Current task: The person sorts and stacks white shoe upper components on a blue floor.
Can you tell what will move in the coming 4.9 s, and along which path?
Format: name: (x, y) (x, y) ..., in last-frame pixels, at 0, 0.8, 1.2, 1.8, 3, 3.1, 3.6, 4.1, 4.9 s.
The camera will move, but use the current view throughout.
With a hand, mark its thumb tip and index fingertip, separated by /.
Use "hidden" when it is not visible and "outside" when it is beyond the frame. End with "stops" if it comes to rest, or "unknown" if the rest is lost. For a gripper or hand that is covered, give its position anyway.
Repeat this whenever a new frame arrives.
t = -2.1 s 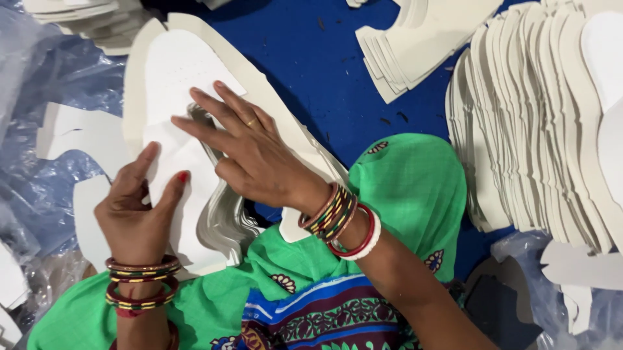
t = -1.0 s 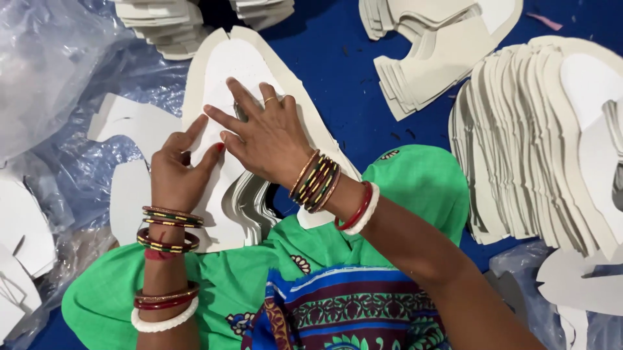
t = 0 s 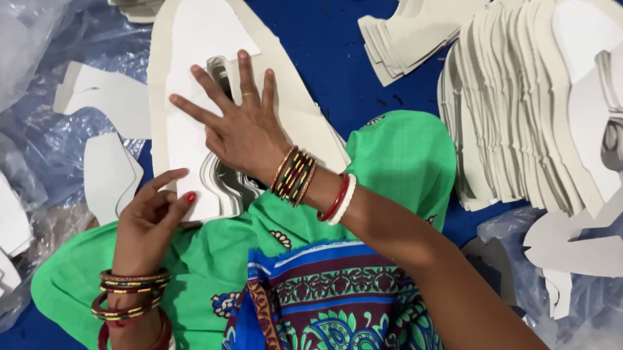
left hand: (190, 198)/(184, 170) (207, 209)/(206, 196) (208, 210)/(209, 200) (171, 165)/(145, 140) (256, 199)/(199, 159) (259, 203)/(201, 163) (87, 148)/(75, 133) (123, 107)/(60, 91) (35, 104)/outside
right hand: (213, 131)/(172, 95) (218, 130)/(179, 94) (218, 129)/(178, 92) (221, 103)/(195, 79) (165, 130)/(130, 86) (159, 134)/(122, 90) (263, 47)/(237, 29) (376, 126)/(361, 116) (368, 118)/(363, 99)

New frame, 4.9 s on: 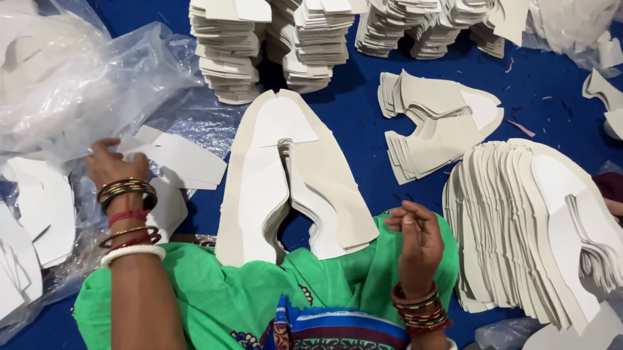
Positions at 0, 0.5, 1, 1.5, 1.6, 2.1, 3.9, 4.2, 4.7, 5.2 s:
white curved shoe lining piece: (180, 157) (178, 156) (152, 138) (148, 139) (147, 143) (192, 166) (351, 141) (349, 162) (348, 175) (338, 180)
left hand: (134, 155)/(113, 142) (174, 175)/(143, 155) (164, 174)/(139, 143) (163, 171)/(138, 148) (158, 173)/(135, 148) (160, 144)/(129, 137) (222, 155)/(216, 132) (294, 136)/(298, 122) (312, 181)/(303, 125) (313, 191)/(302, 121)
right hand: (408, 219)/(405, 205) (199, 204)/(200, 191) (170, 140)/(176, 134) (165, 148)/(182, 128) (166, 152)/(182, 133) (125, 161)/(144, 147) (377, 158)/(368, 145) (363, 173)/(361, 160) (356, 174)/(362, 164) (346, 176)/(351, 165)

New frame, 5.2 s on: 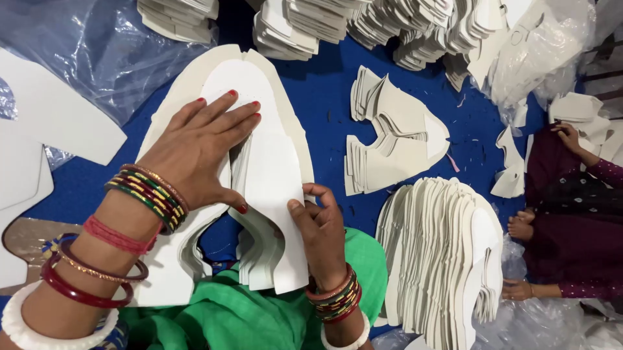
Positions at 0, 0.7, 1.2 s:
white curved shoe lining piece: (275, 194) (274, 198) (273, 209)
left hand: (243, 210)/(262, 112) (250, 194)/(272, 130) (242, 179)/(269, 133)
right hand: (293, 202)/(300, 187) (287, 207)/(300, 189) (286, 218)/(299, 194)

